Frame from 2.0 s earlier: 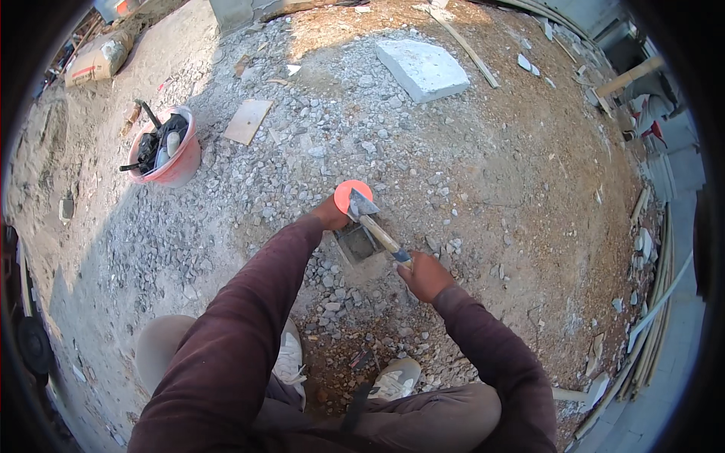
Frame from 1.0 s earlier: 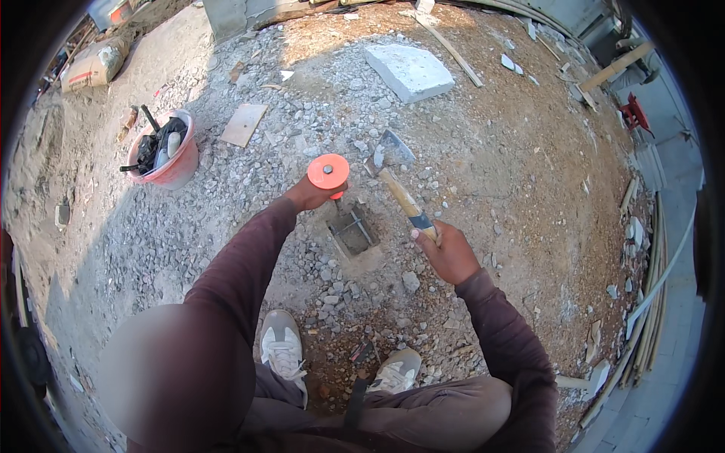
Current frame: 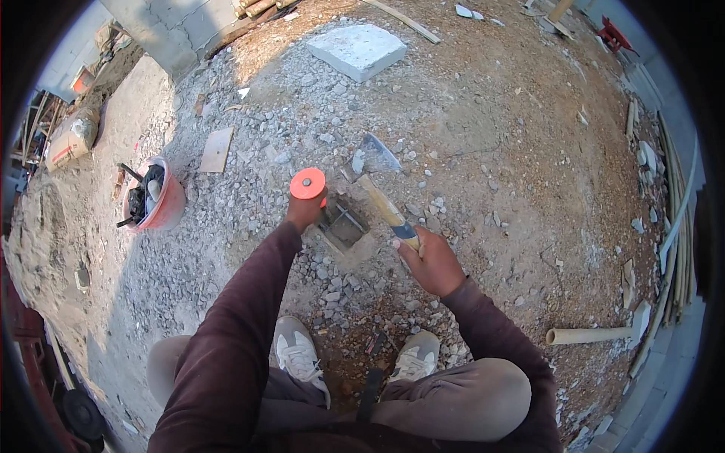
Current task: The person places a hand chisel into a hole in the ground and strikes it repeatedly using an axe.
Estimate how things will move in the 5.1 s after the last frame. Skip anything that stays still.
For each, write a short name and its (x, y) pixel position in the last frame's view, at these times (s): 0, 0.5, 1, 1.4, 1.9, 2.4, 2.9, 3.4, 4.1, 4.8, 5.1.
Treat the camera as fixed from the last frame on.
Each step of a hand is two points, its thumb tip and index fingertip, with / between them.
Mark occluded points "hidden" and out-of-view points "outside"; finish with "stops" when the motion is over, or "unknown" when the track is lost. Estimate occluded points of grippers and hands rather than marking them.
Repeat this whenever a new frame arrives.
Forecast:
hand chisel with orange guard: (308, 186) (336, 202) (342, 201) (352, 221) (356, 216) (356, 223) (361, 240) (347, 224) (343, 211) (351, 223) (370, 265)
axe with wooden handle: (378, 198) (408, 202) (437, 205) (501, 194) (393, 233) (388, 250) (397, 251) (451, 207) (628, 220) (388, 240) (408, 217)
left hand: (325, 190)/(323, 188) (349, 206)/(346, 203) (362, 207)/(354, 205) (364, 226)/(359, 214) (372, 219)/(368, 206) (369, 231)/(368, 213) (370, 237)/(370, 223) (367, 227)/(362, 222) (365, 208)/(358, 210) (375, 220)/(371, 210) (373, 260)/(375, 244)
right hand: (398, 245)/(409, 241) (419, 246)/(420, 239) (437, 253)/(437, 247) (472, 237)/(472, 222) (415, 265)/(425, 255) (412, 277)/(423, 268) (416, 280)/(424, 274) (449, 252)/(452, 251) (549, 244)/(533, 214) (415, 269)/(427, 261) (427, 263)/(437, 254)

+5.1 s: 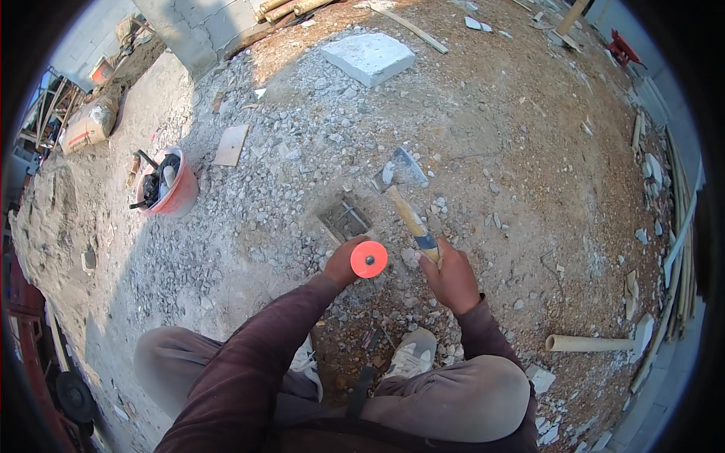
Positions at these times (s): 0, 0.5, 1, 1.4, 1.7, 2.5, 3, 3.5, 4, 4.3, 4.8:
hand chisel with orange guard: (368, 259) (344, 207) (350, 216) (345, 229) (352, 251) (355, 211) (360, 216) (340, 222) (335, 191) (340, 194) (367, 196)
axe with wooden handle: (404, 210) (452, 168) (381, 208) (379, 241) (394, 217) (536, 182) (424, 219) (414, 198) (429, 194) (413, 194) (395, 198)
left hand: (371, 254)/(373, 240) (365, 214)/(357, 212) (369, 223)/(364, 210) (367, 226)/(367, 215) (350, 247)/(352, 235) (369, 220)/(363, 212) (367, 223)/(366, 211) (356, 220)/(352, 218) (351, 193)/(348, 192) (357, 198)/(355, 194) (372, 209)/(373, 197)
right hand: (422, 255)/(432, 247) (447, 223)/(447, 221) (410, 247)/(421, 236) (401, 269)/(412, 261) (408, 259)/(419, 255) (440, 228)/(447, 213) (406, 254)/(418, 239) (421, 251)/(430, 242) (430, 245)/(434, 240) (423, 247)/(428, 239) (420, 235)/(432, 225)

